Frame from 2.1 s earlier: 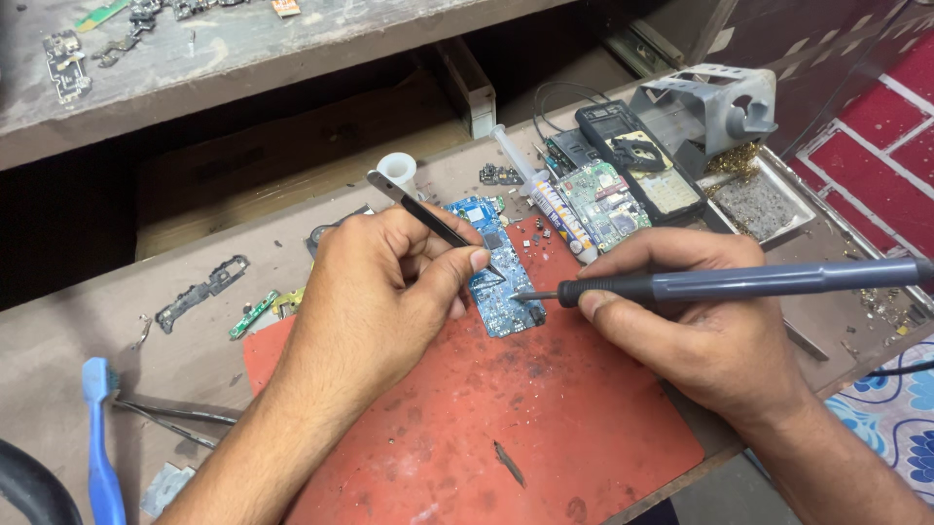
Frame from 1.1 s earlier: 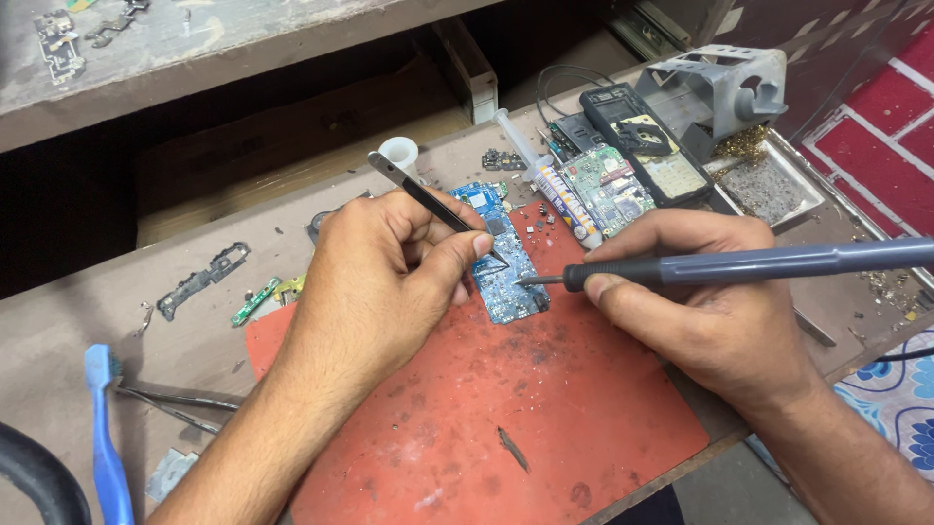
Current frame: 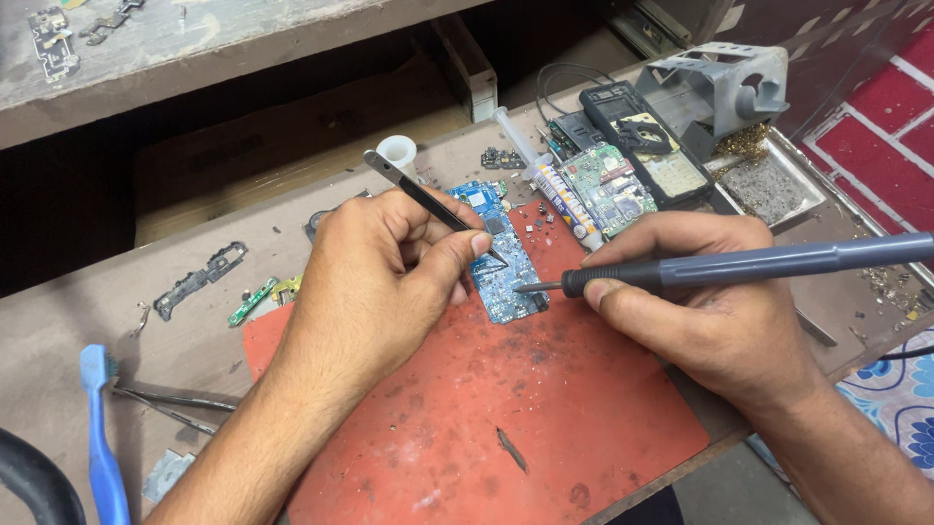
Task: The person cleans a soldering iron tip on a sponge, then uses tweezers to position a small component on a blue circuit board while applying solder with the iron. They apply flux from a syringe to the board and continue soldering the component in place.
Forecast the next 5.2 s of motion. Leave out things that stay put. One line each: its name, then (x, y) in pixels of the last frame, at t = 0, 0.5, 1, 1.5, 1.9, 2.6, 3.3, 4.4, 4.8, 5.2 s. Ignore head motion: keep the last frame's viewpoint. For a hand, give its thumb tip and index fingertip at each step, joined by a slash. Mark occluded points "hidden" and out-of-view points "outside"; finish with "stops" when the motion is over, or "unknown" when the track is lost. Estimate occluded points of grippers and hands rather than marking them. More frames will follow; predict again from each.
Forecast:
black tweezers with silver end: (432, 206) (435, 208) (435, 208) (438, 202) (503, 71) (748, 53) (742, 49) (722, 66) (568, 53) (443, 157)
blue-grey soldering iron: (737, 265) (736, 265) (736, 267) (797, 249) outside outside (929, 147) outside (897, 220) (766, 275)
left hand: (477, 239)/(474, 246) (480, 242)/(476, 246) (478, 243)/(475, 250) (478, 235)/(473, 234) (540, 131)/(537, 131) (739, 68)/(745, 49) (741, 68)/(740, 44) (730, 79)/(742, 57) (553, 104)/(564, 90) (480, 208)/(472, 194)
right hand: (597, 291)/(588, 275) (598, 290)/(586, 276) (602, 294)/(591, 279) (637, 251)/(622, 214) (846, 167)/(821, 137) (823, 126)/(829, 116) (801, 142)/(800, 118) outside (796, 209)/(732, 190) (616, 282)/(606, 256)

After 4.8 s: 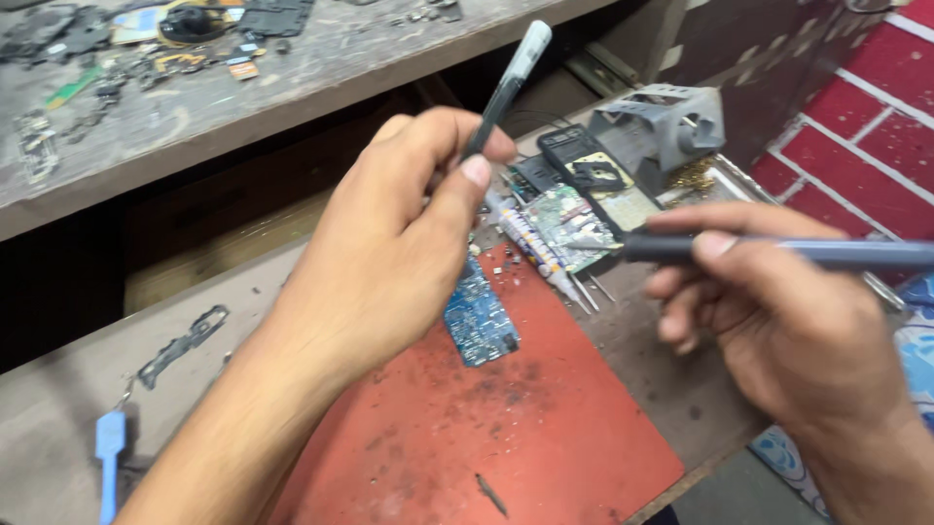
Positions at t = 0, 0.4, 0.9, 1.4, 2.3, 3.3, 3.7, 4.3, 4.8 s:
black tweezers with silver end: (489, 124) (384, 223) (411, 257) stops
blue-grey soldering iron: (810, 254) (699, 311) (699, 309) (689, 313) (683, 306) (686, 307) (685, 305) (687, 306) (697, 298)
left hand: (479, 171)/(492, 155) (422, 269)/(415, 255) (441, 284)/(417, 275) (445, 286)/(420, 283) (447, 285)/(413, 295) (447, 283)/(418, 286) (444, 285)/(422, 278) stops
right hand: (721, 246)/(665, 230) (565, 324)/(556, 298) (565, 325)/(557, 296) (560, 333)/(552, 303) (552, 323)/(550, 302) (556, 323)/(553, 303) (556, 323)/(553, 303) (557, 322)/(552, 305) (562, 312)/(557, 303)

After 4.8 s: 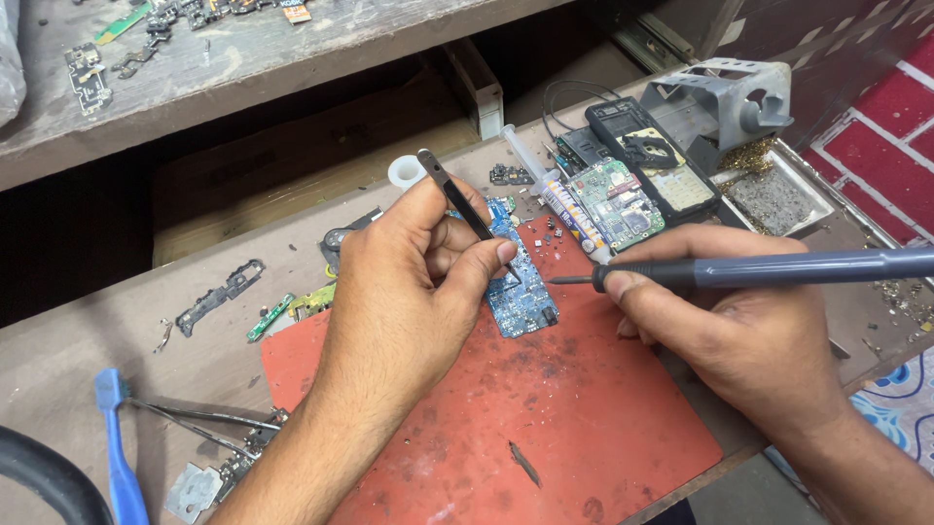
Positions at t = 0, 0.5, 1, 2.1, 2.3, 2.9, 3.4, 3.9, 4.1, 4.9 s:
right hand: (620, 280)/(612, 271) (618, 281)/(611, 272) (616, 285)/(611, 271) (610, 301)/(606, 280) (619, 294)/(611, 280) (621, 294)/(614, 279) (612, 291)/(606, 276) (622, 292)/(615, 277) stops

